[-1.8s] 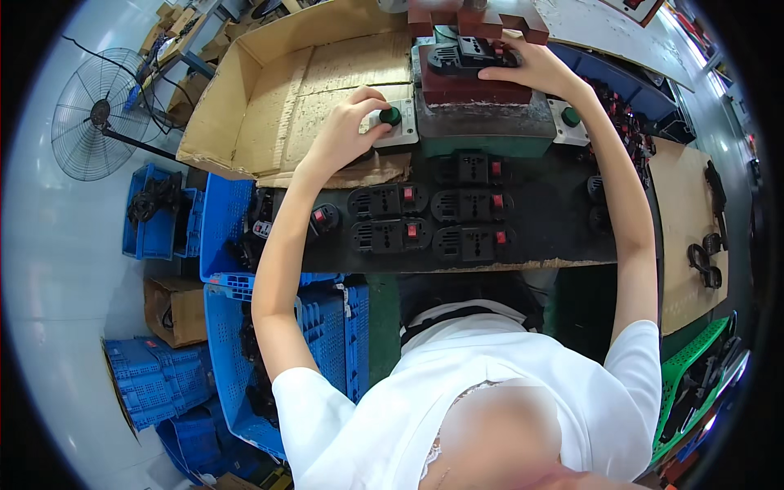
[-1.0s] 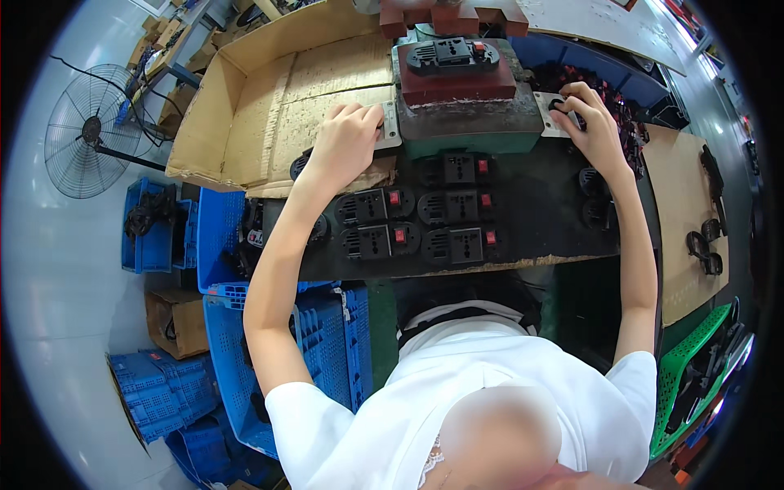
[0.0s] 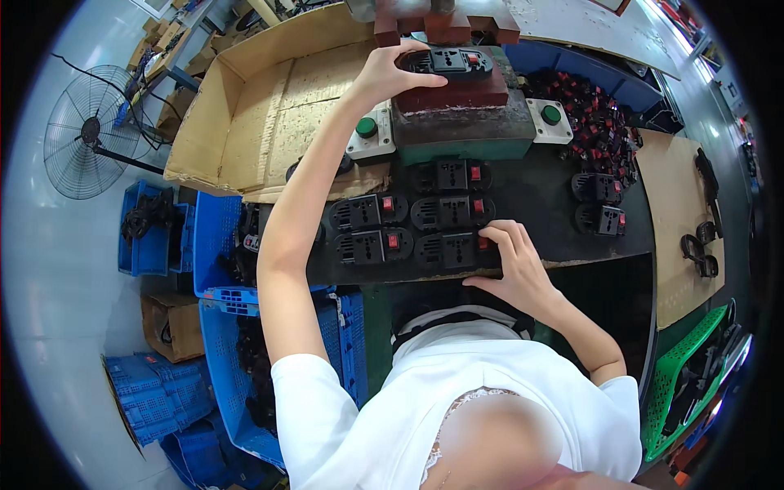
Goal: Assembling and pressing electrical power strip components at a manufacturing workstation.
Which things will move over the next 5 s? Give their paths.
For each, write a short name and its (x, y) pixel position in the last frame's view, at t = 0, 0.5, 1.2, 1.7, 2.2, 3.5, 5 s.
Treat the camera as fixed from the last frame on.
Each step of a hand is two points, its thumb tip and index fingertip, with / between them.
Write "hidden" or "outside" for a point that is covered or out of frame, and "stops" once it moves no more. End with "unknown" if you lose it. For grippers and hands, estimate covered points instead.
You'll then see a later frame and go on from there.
black power strip housing with red switch: (448, 62) (414, 87) hidden hidden hidden hidden hidden
black power strip housing with red switch: (456, 250) (457, 257) (458, 60) (446, 63) (446, 63) (451, 61) hidden
black power strip housing with red switch: (452, 212) (452, 212) (452, 212) (452, 212) (452, 212) (447, 218) (430, 58)
left hand: (441, 87)/(426, 47) (408, 116)/(391, 66) (207, 243)/(177, 234) (329, 145)/(323, 118) (363, 139)/(363, 130) (454, 84)/(437, 47) (339, 130)/(330, 112)
right hand: (470, 285)/(484, 235) (472, 277)/(479, 235) (480, 76)/(480, 37) (493, 79)/(485, 39) (558, 126)/(564, 119) (461, 243)/(468, 200) (448, 74)/(460, 39)

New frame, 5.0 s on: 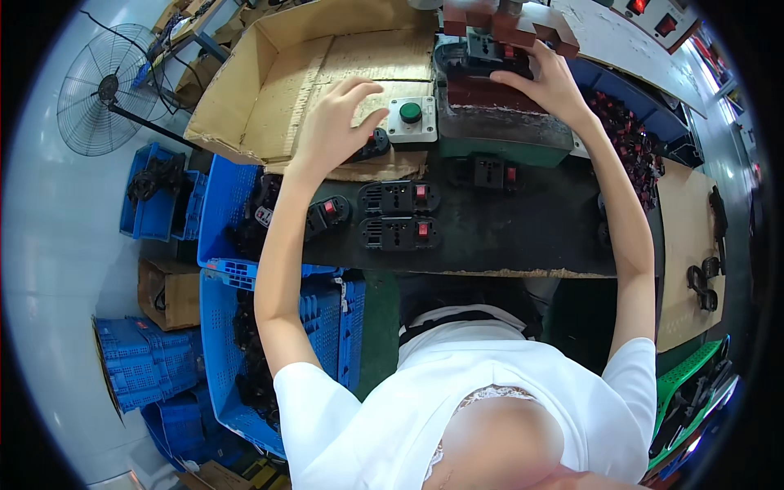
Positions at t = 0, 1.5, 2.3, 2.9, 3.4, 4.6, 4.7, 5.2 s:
black power strip housing with red switch: (483, 56) (498, 66) (501, 59) (357, 122) (241, 185) hidden hidden hidden
black power strip housing with red switch: (486, 173) (486, 173) (485, 175) (532, 165) (513, 57) (503, 62) (494, 62) (500, 58)
left hand: (384, 110)/(376, 91) (415, 130)/(402, 130) (497, 87)/(484, 42) (355, 143)/(339, 94) (238, 190)/(208, 169) (422, 116)/(419, 106) (410, 121)/(409, 114) (499, 73)/(489, 38)
right hand: (497, 76)/(512, 44) (585, 134)/(588, 122) (496, 195)/(498, 164) (520, 186)/(529, 139) (518, 74)/(530, 40) (525, 88)/(521, 41) (544, 85)/(546, 46) (529, 62)/(527, 49)

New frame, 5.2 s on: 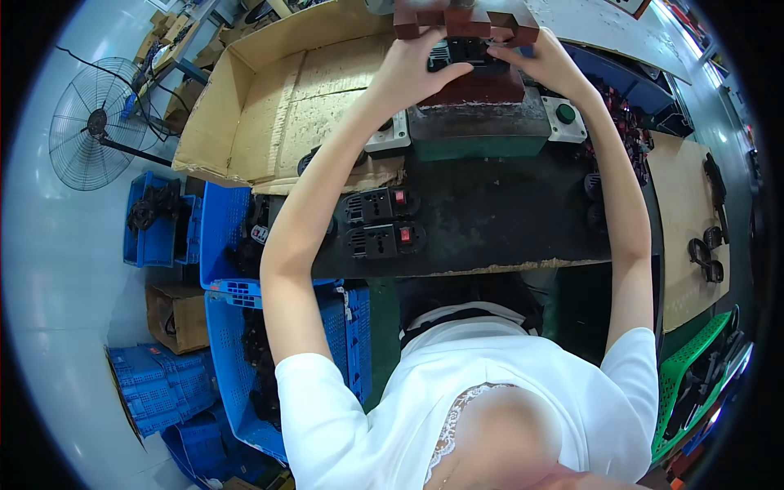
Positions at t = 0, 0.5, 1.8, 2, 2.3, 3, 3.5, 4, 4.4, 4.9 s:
black power strip housing with red switch: (467, 53) (467, 52) (464, 58) (464, 58) (464, 58) (464, 58) (458, 58) (352, 133) (263, 193) hidden
black power strip housing with red switch: (600, 216) (600, 216) (600, 216) (600, 216) (600, 216) (600, 216) (617, 221) (609, 188) (484, 59) (471, 49)
left hand: (465, 68)/(451, 34) (477, 59)/(466, 33) (386, 129)/(384, 118) (384, 131)/(385, 125) (381, 127)/(378, 117) (443, 77)/(417, 43) (444, 78)/(428, 41) (354, 152)/(331, 111) (284, 201)/(251, 175) (225, 237)/(181, 229)
right hand: (495, 52)/(493, 39) (495, 51)/(484, 37) (578, 121)/(582, 111) (575, 126)/(583, 116) (574, 121)/(578, 114) (633, 242)/(642, 201) (618, 248)/(627, 215) (618, 218)/(630, 175) (510, 78)/(518, 41) (496, 64)/(497, 30)

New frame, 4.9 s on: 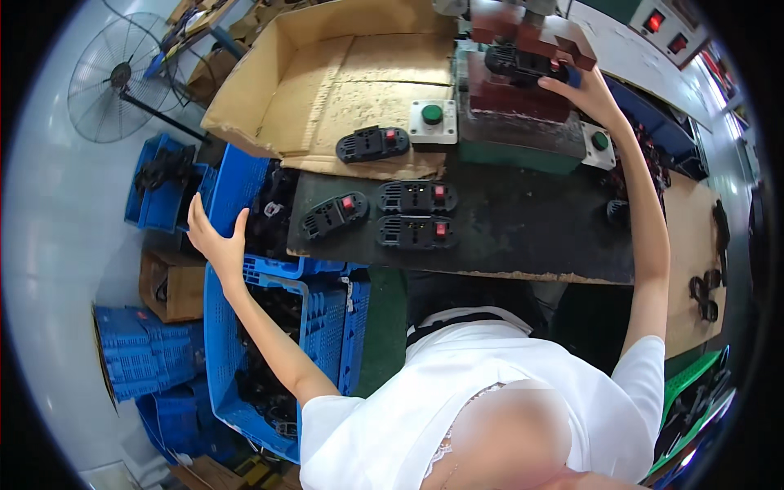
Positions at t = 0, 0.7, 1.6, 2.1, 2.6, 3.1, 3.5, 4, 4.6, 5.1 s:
left hand: (243, 207)/(199, 190) (430, 113)/(438, 82) (435, 126)/(429, 114) (434, 127)/(429, 114) (433, 126)/(430, 114) (436, 126)/(431, 116) (434, 125)/(430, 118) (436, 125)/(431, 119) (435, 142)/(421, 136) (436, 128)/(420, 125)
right hand: (543, 84)/(549, 52) (543, 96)/(545, 58) (525, 81)/(515, 45) (528, 80)/(526, 48) (525, 83)/(526, 53) (551, 74)/(545, 58) (545, 75)/(536, 61) (565, 76)/(562, 56) (601, 149)/(602, 133) (636, 187)/(644, 167)

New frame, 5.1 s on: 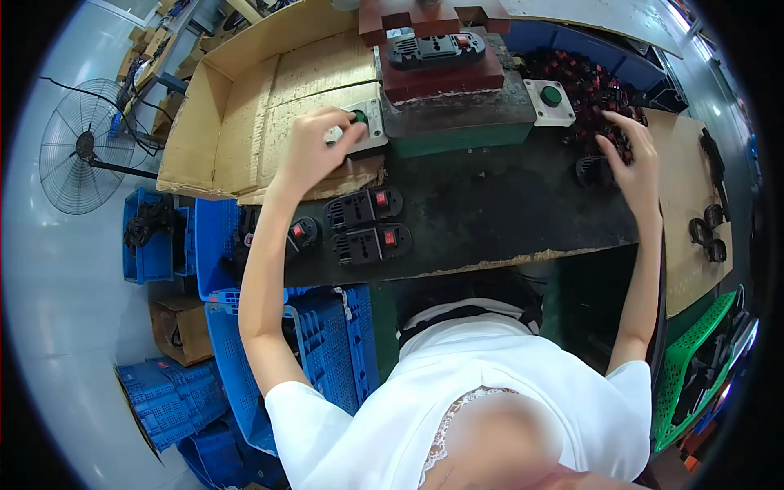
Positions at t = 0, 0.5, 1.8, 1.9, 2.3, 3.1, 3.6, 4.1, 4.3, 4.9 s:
black power strip housing with red switch: (436, 49) (436, 49) (364, 128) (355, 130) (305, 147) hidden hidden hidden hidden hidden
black power strip housing with red switch: (598, 171) (609, 172) (548, 91) (515, 57) (443, 37) (437, 48) stops
left hand: (365, 131)/(350, 133) (419, 70)/(408, 33) (371, 157)/(342, 105) (365, 157)/(334, 109) (313, 172)/(282, 138) (319, 147)/(310, 124) (361, 129)/(354, 118) (400, 91)/(383, 66) (407, 87)/(388, 53) (375, 127)/(366, 120)
right hand: (606, 137)/(610, 113) (622, 192)/(630, 147) (556, 112)/(555, 63) (522, 84)/(520, 35) (457, 57)/(459, 11) (498, 68)/(490, 30) (479, 46)/(465, 25) (475, 38)/(466, 26) (480, 39)/(473, 25) (476, 41)/(473, 34)

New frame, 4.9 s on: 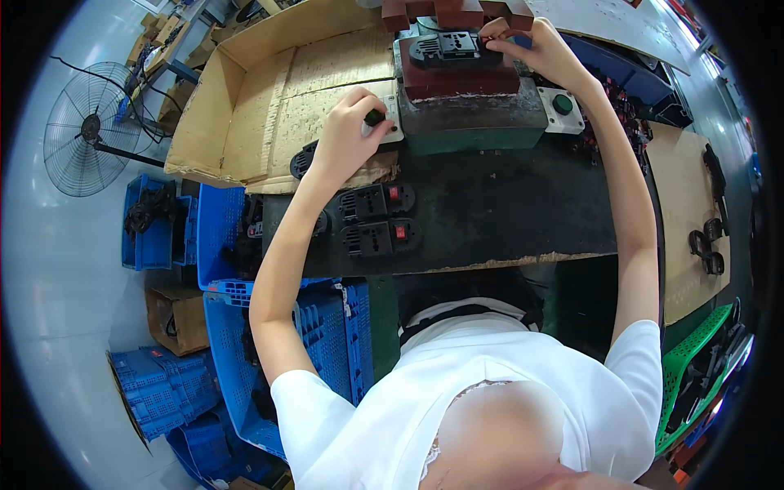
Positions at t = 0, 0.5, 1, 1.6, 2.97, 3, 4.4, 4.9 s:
black power strip housing with red switch: (453, 49) (455, 49) (456, 52) (456, 52) (332, 182) (320, 190) hidden hidden
black power strip housing with red switch: (381, 236) (381, 236) (381, 236) (381, 236) (381, 236) (381, 236) (454, 113) (458, 47)
left hand: (389, 124)/(380, 117) (380, 122)/(373, 114) (379, 121)/(379, 113) (378, 125)/(378, 113) (344, 206)/(292, 175) (337, 216)/(283, 188) (212, 277)/(196, 281) (238, 212)/(225, 205)
right hand: (492, 47)/(489, 40) (492, 47)/(484, 37) (564, 115)/(563, 98) (558, 105)/(567, 99) (478, 205)/(481, 173) (458, 233)/(457, 191) (490, 137)/(492, 85) (479, 69)/(475, 26)

